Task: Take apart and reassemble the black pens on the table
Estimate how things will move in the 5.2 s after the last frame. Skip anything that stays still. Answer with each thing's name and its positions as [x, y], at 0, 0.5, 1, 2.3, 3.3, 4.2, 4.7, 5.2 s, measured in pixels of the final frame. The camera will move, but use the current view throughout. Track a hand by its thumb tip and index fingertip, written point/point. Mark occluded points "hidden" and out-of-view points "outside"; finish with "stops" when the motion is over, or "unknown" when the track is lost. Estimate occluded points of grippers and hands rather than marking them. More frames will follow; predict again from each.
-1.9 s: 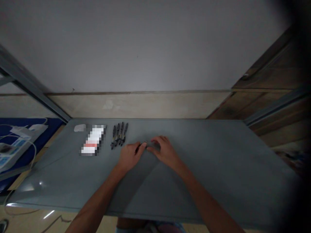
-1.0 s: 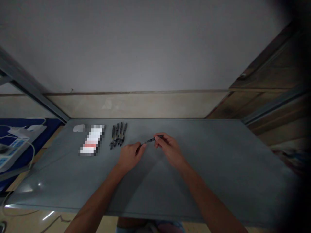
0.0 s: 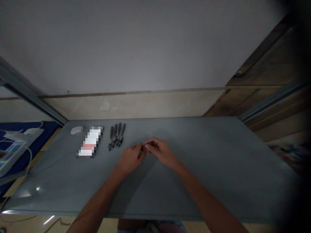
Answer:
black pen: [145, 146] [147, 152] [146, 150] [145, 148] [145, 148] [144, 140] [145, 138] [145, 137]
left hand: [145, 150]/[143, 150] [151, 156]/[148, 149] [148, 152]/[147, 148] [147, 150]/[146, 154] [147, 151]/[147, 152] [139, 142]/[138, 138] [133, 137]/[134, 136] [131, 136]/[135, 135]
right hand: [146, 145]/[145, 145] [146, 144]/[153, 157] [147, 144]/[154, 155] [146, 145]/[150, 153] [146, 145]/[152, 153] [152, 138]/[153, 143] [156, 134]/[158, 144] [155, 135]/[155, 143]

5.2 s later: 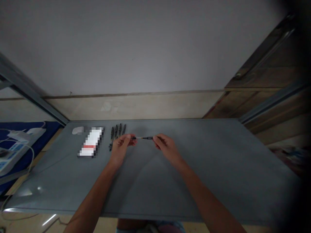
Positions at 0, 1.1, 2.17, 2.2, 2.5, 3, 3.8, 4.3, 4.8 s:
black pen: [144, 138] [135, 144] [135, 144] [135, 143] [135, 143] [146, 159] [158, 147] [161, 147] [163, 147]
left hand: [131, 136]/[135, 136] [124, 133]/[128, 135] [124, 134]/[128, 136] [124, 134]/[128, 136] [124, 133]/[128, 135] [139, 141]/[147, 143] [134, 136]/[144, 140] [124, 133]/[126, 133] [93, 133]/[91, 131]
right hand: [154, 136]/[155, 144] [143, 147]/[144, 160] [142, 147]/[145, 158] [142, 147]/[145, 158] [142, 146]/[142, 157] [142, 149]/[140, 154] [168, 131]/[165, 145] [172, 132]/[169, 145] [171, 131]/[169, 145]

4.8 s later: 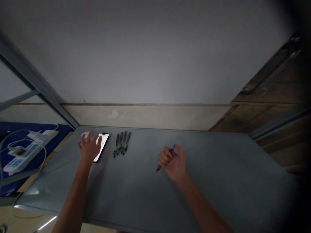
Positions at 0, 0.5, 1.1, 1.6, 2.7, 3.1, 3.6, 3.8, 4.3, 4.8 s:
left hand: [100, 138]/[98, 136] [128, 139]/[128, 140] [122, 140]/[120, 133] [127, 142]/[127, 136] [125, 141]/[122, 134] [121, 140]/[117, 134] [119, 140]/[114, 134] [114, 138]/[107, 132] [102, 147]/[92, 136] [103, 147]/[98, 132]

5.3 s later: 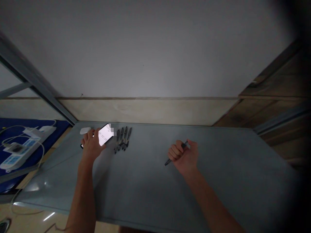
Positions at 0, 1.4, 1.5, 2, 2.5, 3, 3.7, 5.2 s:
black pen: [176, 153] [175, 154] [175, 152] [172, 154] [162, 160] [162, 161] [162, 158] [143, 141]
smartphone: [100, 137] [102, 142] [101, 141] [100, 143] stops
left hand: [104, 143]/[100, 128] [108, 142]/[99, 132] [110, 139]/[100, 131] [149, 155]/[150, 149] [162, 173]/[157, 170] [161, 171]/[157, 171] [160, 165]/[156, 168] [147, 147]/[149, 147]
right hand: [186, 139]/[185, 151] [184, 138]/[183, 151] [185, 137]/[183, 151] [180, 138]/[180, 151] [173, 142]/[171, 156] [173, 144]/[170, 157] [174, 141]/[171, 154] [148, 152]/[145, 151]

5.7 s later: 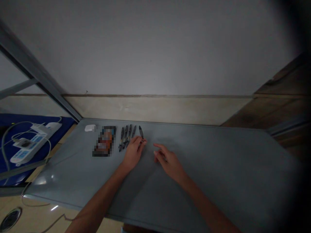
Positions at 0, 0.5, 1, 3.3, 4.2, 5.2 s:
bunch of black pens: [127, 137] [127, 137] [127, 137] [128, 137] [130, 136] [156, 149]
left hand: [145, 142]/[147, 143] [143, 143]/[143, 140] [140, 141]/[139, 143] [136, 140]/[130, 130] [135, 141]/[133, 131] [155, 161]/[162, 147]
right hand: [155, 152]/[152, 145] [154, 153]/[151, 147] [153, 155]/[148, 155] unknown

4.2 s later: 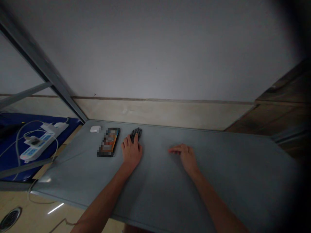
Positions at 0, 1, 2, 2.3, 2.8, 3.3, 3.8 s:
bunch of black pens: [135, 137] [161, 153] [159, 153] [159, 153] [159, 153] stops
left hand: [138, 143]/[136, 134] [158, 163]/[165, 150] [160, 161]/[164, 147] [162, 163]/[164, 147] [163, 163]/[163, 148] [162, 162]/[163, 147] [162, 162]/[161, 146]
right hand: [182, 142]/[169, 151] [183, 143]/[173, 141] [166, 147]/[161, 144] [167, 148]/[161, 147] [163, 151]/[160, 145] [159, 155]/[160, 141] [159, 153]/[159, 141]

